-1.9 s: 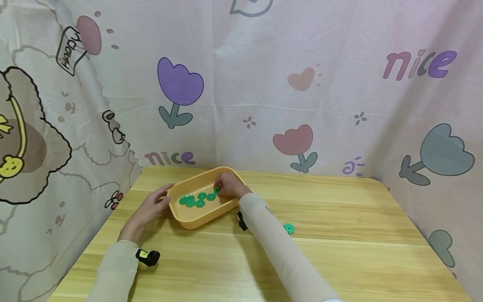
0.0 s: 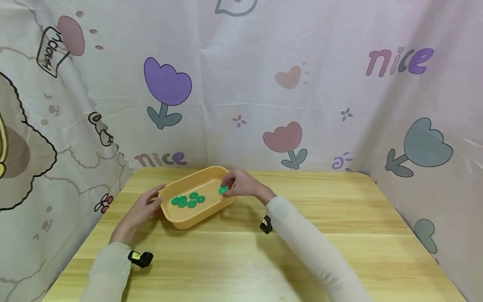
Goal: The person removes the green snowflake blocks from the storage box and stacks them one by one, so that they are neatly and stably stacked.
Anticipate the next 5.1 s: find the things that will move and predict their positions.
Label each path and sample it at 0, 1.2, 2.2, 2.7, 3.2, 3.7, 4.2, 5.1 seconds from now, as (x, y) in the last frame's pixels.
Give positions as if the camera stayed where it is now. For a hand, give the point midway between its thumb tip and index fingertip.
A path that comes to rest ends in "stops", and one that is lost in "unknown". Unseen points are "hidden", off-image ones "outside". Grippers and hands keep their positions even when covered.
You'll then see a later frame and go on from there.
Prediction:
green snowflake block: (223, 190) (268, 204) (281, 222) stops
right hand: (217, 194) (263, 208) (276, 227) (276, 228) (276, 228) (275, 229) (275, 228) (258, 207)

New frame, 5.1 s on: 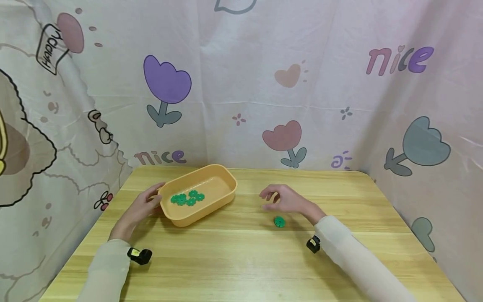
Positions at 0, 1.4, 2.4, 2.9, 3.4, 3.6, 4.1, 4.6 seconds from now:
green snowflake block: (200, 197) (199, 196) (200, 196) (198, 193) (208, 190) (212, 191) (231, 194) (253, 201)
right hand: (257, 205) (191, 196) (192, 199) (191, 197) (200, 193) (205, 195) (224, 198) (247, 206)

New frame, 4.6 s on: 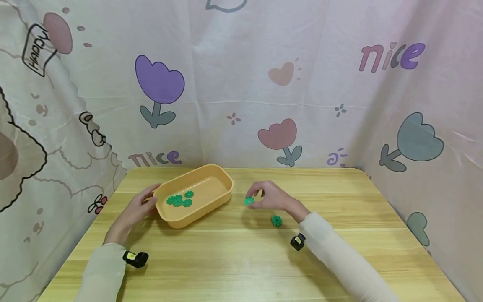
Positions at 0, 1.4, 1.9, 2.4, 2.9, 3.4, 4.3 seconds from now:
green snowflake block: (249, 200) (275, 217) stops
right hand: (243, 206) (268, 222) (271, 224) (271, 224) (270, 225) (270, 226) (241, 199)

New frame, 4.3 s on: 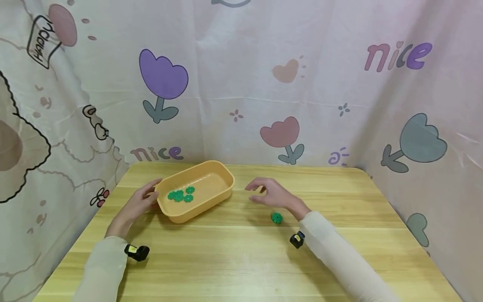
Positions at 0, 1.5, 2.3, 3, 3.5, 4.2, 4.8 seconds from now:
green snowflake block: (188, 198) (188, 198) (189, 196) (188, 191) (194, 191) (219, 190) (244, 196)
right hand: (243, 196) (181, 198) (181, 200) (179, 195) (187, 193) (211, 194) (237, 199)

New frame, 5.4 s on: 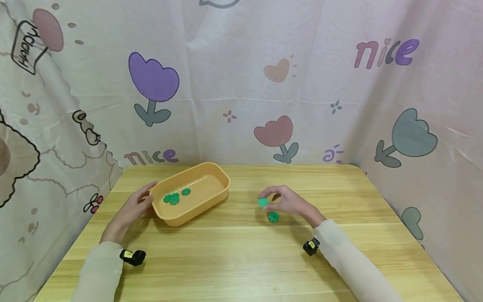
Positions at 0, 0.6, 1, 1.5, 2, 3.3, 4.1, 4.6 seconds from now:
green snowflake block: (263, 202) (274, 209) (275, 213) (274, 215) stops
right hand: (256, 206) (267, 213) (269, 217) (268, 219) (267, 219) (266, 220) (257, 203) (220, 196)

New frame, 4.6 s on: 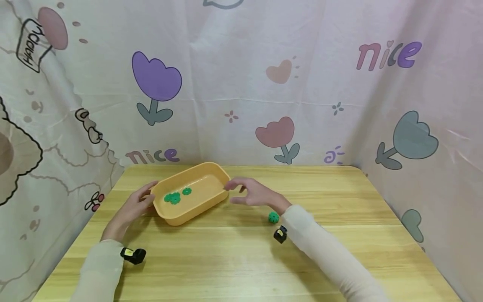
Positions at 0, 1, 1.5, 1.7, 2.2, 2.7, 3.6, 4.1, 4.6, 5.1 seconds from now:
green snowflake block: (174, 201) (174, 201) (174, 201) (174, 200) (177, 201) (179, 202) (182, 201) (181, 194) (200, 192) (233, 197)
right hand: (221, 196) (172, 198) (168, 200) (169, 201) (170, 203) (172, 204) (173, 207) (172, 199) (192, 196) (225, 201)

